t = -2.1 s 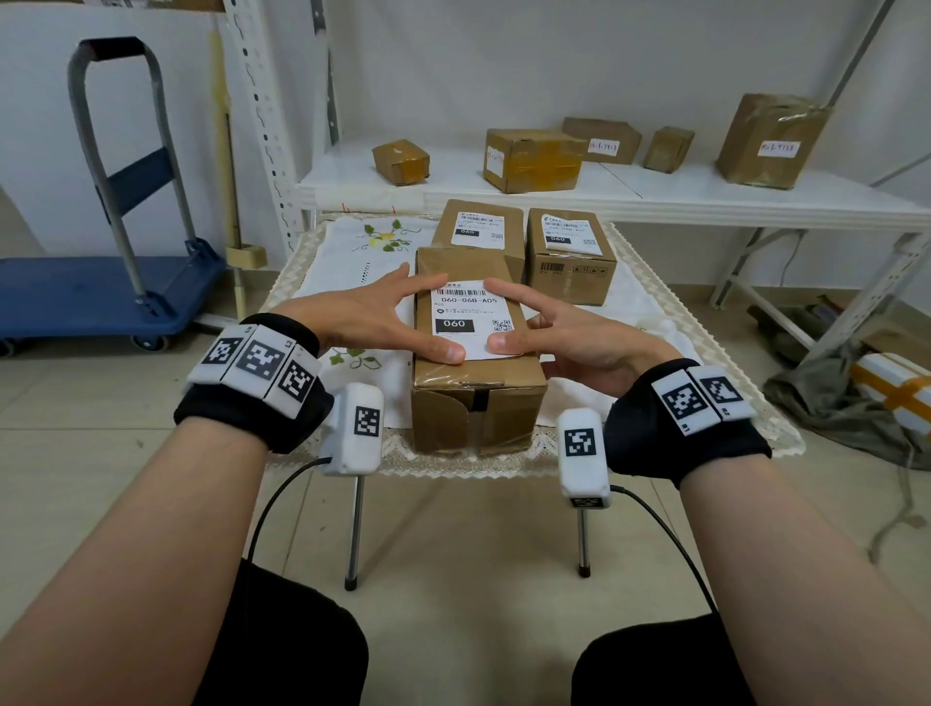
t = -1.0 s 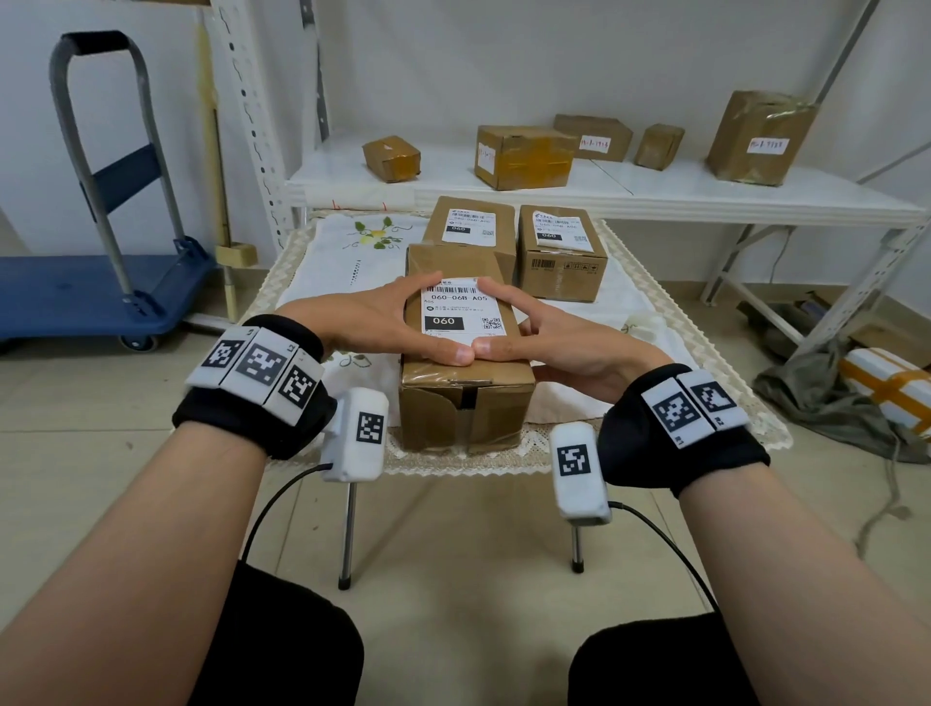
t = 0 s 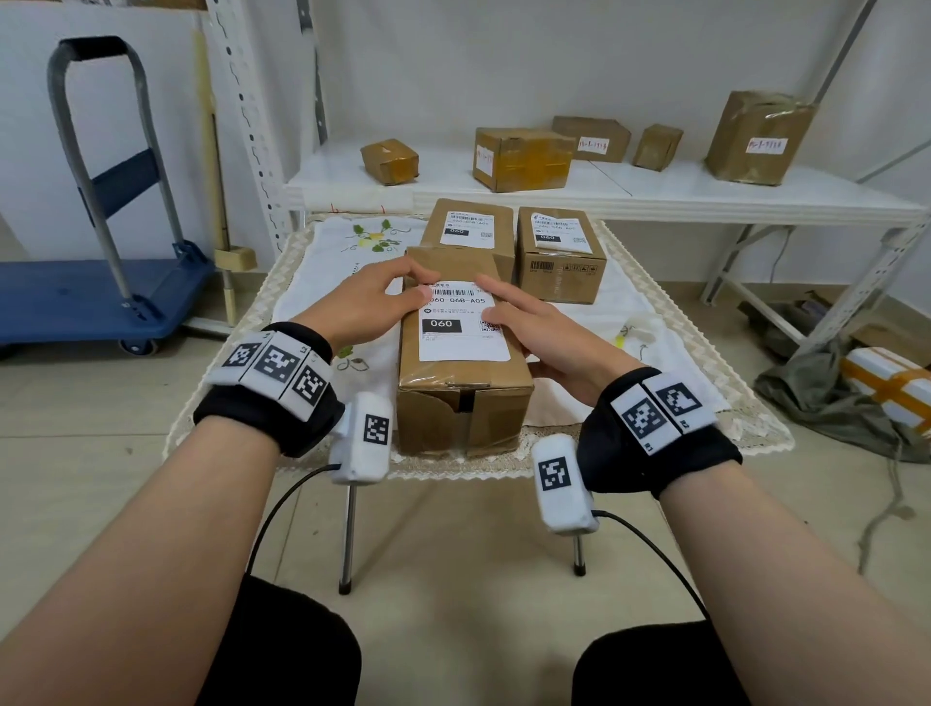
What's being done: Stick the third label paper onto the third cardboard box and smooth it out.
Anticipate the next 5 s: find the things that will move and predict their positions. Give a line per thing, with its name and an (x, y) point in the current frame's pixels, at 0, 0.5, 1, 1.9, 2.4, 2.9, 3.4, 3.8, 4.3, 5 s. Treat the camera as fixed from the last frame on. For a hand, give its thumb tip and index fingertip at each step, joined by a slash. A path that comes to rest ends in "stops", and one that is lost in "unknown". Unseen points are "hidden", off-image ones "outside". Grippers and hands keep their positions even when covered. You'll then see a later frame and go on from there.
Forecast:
long brown cardboard box with white shipping label: (461, 349) (461, 349) (461, 349) (455, 305) (486, 309) (500, 309) (498, 312) (519, 323) (521, 323) (507, 314)
left hand: (432, 282)/(443, 278) (437, 280)/(473, 272) (439, 298)/(441, 274) (446, 282)/(416, 284) (492, 293)/(463, 272) (500, 304)/(474, 268) (497, 293)/(475, 271) (532, 306)/(499, 267) (527, 306)/(503, 272) (502, 292)/(484, 274)
right hand: (485, 307)/(474, 276) (482, 302)/(476, 265) (485, 298)/(484, 265) (488, 291)/(519, 239) (507, 259)/(508, 188) (562, 224)/(599, 170) (502, 237)/(535, 175) (558, 201)/(599, 153) (517, 216)/(548, 153) (525, 243)/(567, 191)

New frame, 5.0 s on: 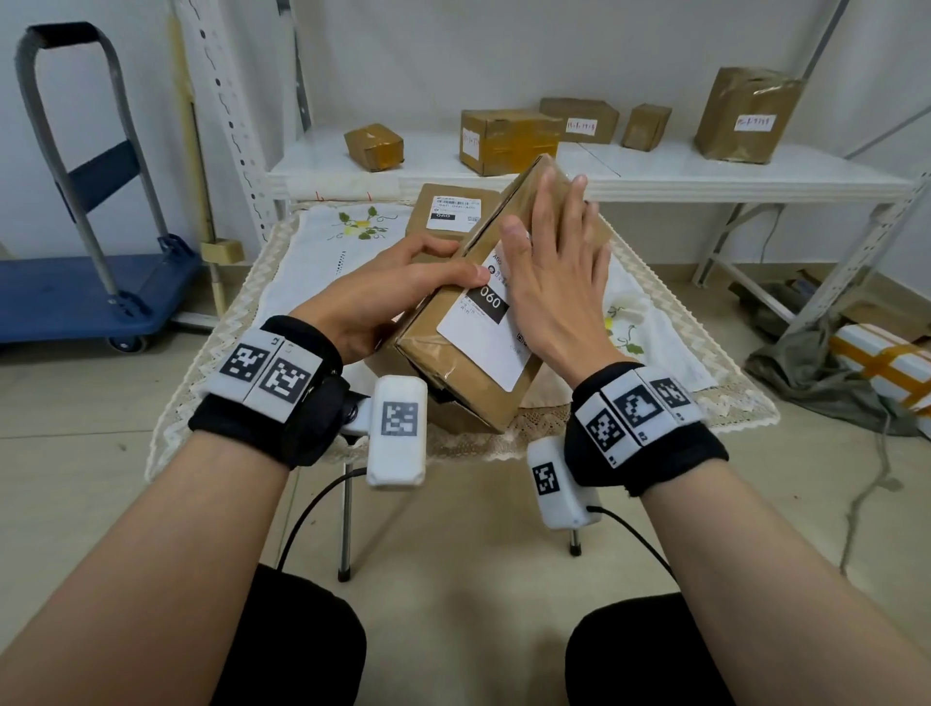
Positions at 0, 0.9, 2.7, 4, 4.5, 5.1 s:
long brown cardboard box with white shipping label: (492, 296) (408, 209) (420, 205) (504, 203) (510, 203) (481, 210)
left hand: (486, 273)/(469, 257) (413, 208)/(358, 197) (435, 217)/(344, 193) (482, 228)/(424, 168) (508, 240)/(455, 170) (495, 226)/(452, 150)
right hand: (508, 224)/(550, 170) (439, 269)/(464, 207) (468, 230)/(503, 168) (491, 224)/(509, 223) (489, 216)/(517, 217) (485, 214)/(519, 209)

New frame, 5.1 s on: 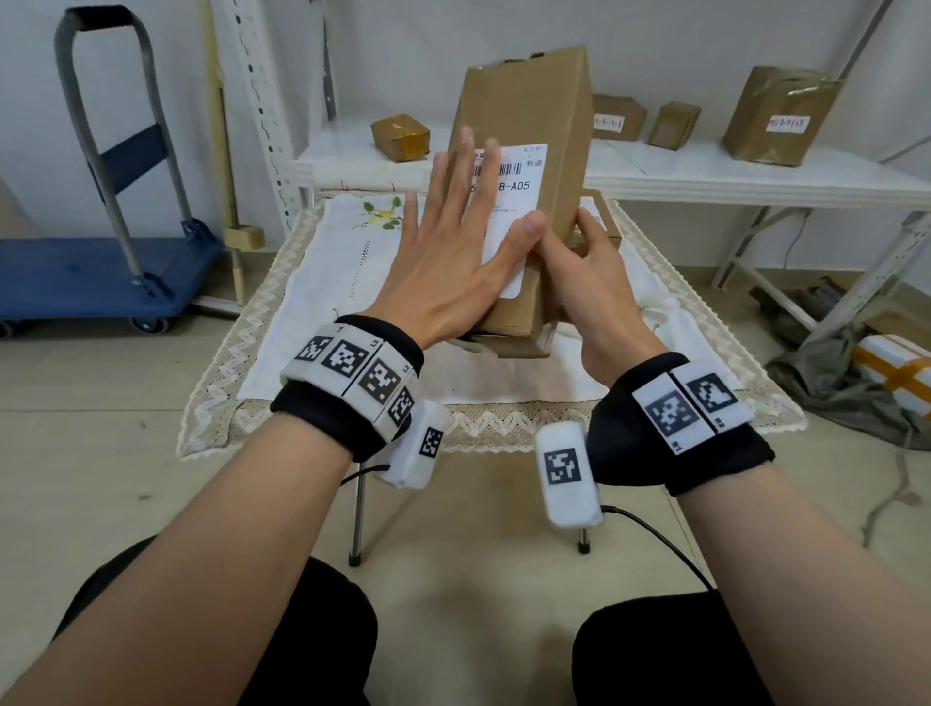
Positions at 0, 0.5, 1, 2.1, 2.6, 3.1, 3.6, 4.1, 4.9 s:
long brown cardboard box with white shipping label: (516, 201) (504, 202) (480, 211) (504, 190) (535, 204) (538, 214) (540, 223) (501, 188) (458, 175)
left hand: (530, 217)/(489, 140) (515, 201)/(474, 126) (481, 176)/(432, 108) (487, 193)/(481, 217) (524, 205)/(497, 197) (529, 214)/(496, 197) (530, 231)/(492, 205) (496, 193)/(460, 198) (462, 178)/(426, 187)
right hand: (521, 205)/(551, 202) (504, 206)/(547, 199) (482, 231)/(540, 202) (540, 215)/(590, 166) (548, 196)/(596, 126) (549, 186)/(606, 119) (615, 170)/(687, 124) (520, 212)/(569, 143) (490, 247)/(538, 177)

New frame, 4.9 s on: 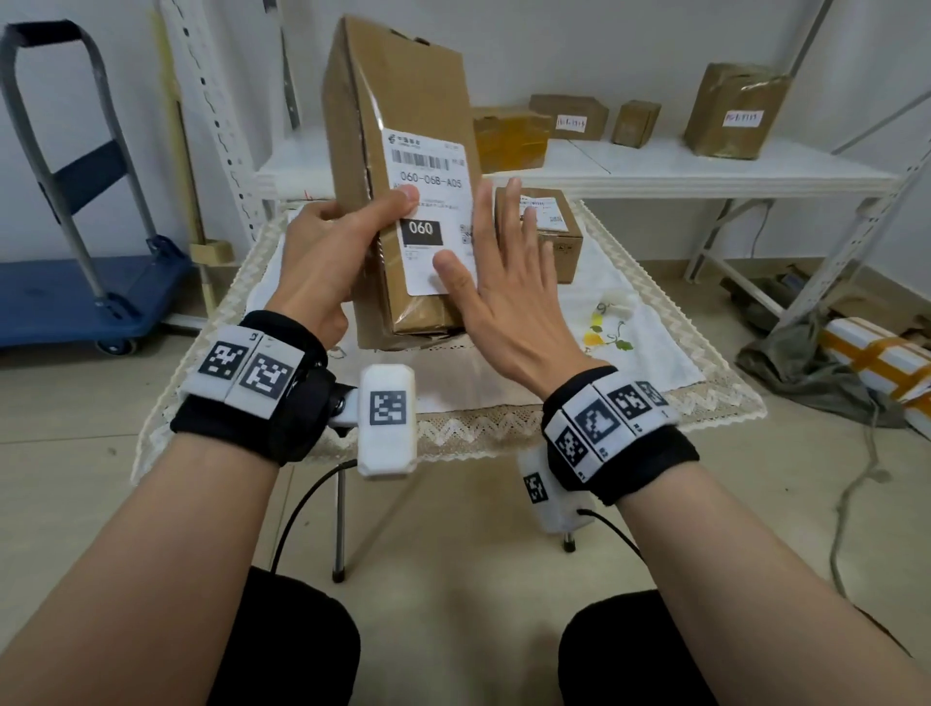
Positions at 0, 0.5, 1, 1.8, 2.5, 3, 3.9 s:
long brown cardboard box with white shipping label: (407, 185) (448, 183) (467, 204) (509, 195) (434, 245) (414, 257) (451, 240)
left hand: (410, 188)/(378, 197) (422, 177)/(423, 202) (530, 245)/(467, 152) (480, 238)/(430, 173) (438, 196)/(395, 119) (425, 188)/(376, 114) (434, 194)/(383, 121)
right hand: (442, 255)/(488, 183) (488, 196)/(480, 211) (483, 203)/(487, 225) (526, 200)/(535, 213) (465, 238)/(469, 241) (431, 241)/(453, 239) (472, 223)/(531, 209)

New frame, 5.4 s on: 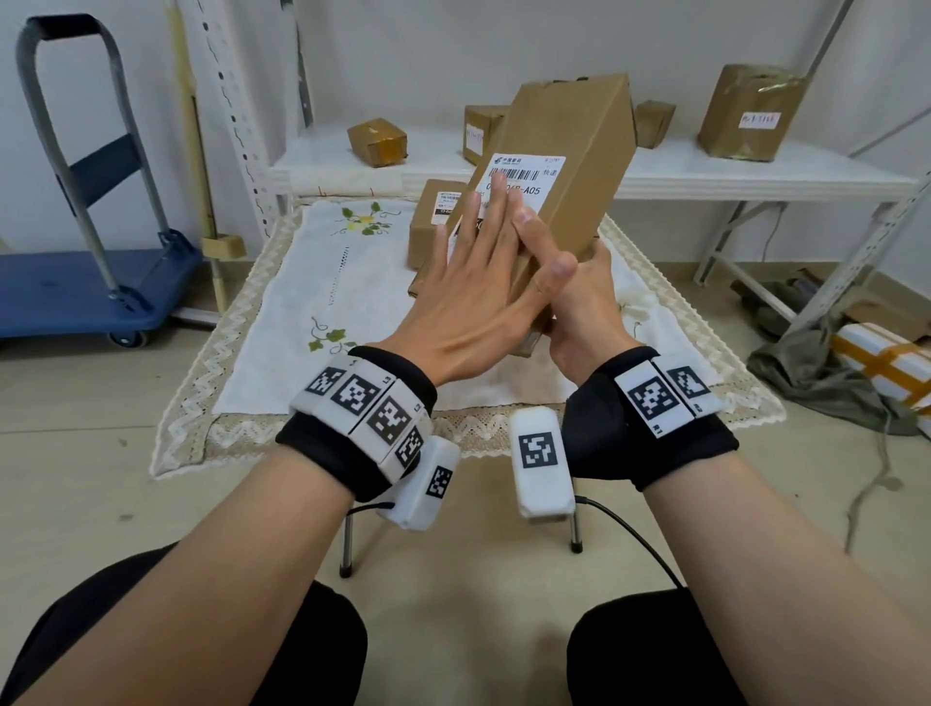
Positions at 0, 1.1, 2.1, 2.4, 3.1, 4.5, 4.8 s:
long brown cardboard box with white shipping label: (527, 204) (549, 193) (470, 221) (464, 227) (438, 244) (400, 214) (381, 206)
left hand: (565, 263)/(516, 188) (498, 227)/(449, 183) (456, 202)/(407, 136) (440, 172)/(387, 115) (407, 160)/(333, 97) (379, 209)/(380, 215) (364, 218)/(366, 221)
right hand: (507, 205)/(554, 225) (515, 215)/(567, 214) (484, 237)/(552, 207) (483, 242)/(552, 193) (448, 266)/(511, 192) (438, 224)/(441, 252) (417, 221)/(427, 243)

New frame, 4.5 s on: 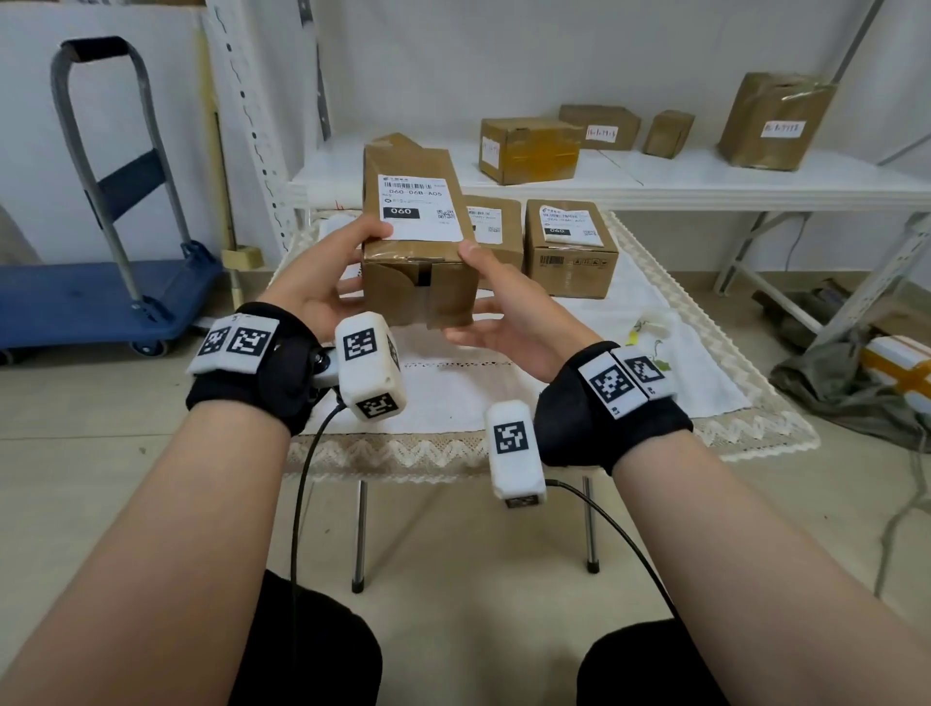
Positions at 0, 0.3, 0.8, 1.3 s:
long brown cardboard box with white shipping label: (416, 233) (397, 225) (389, 260) (392, 266)
left hand: (395, 229)/(396, 233) (380, 237)/(382, 239) (367, 251)/(369, 259) (365, 263)/(378, 269)
right hand: (454, 244)/(457, 270) (433, 239)/(442, 260) (426, 258)/(426, 283) (434, 281)/(441, 300)

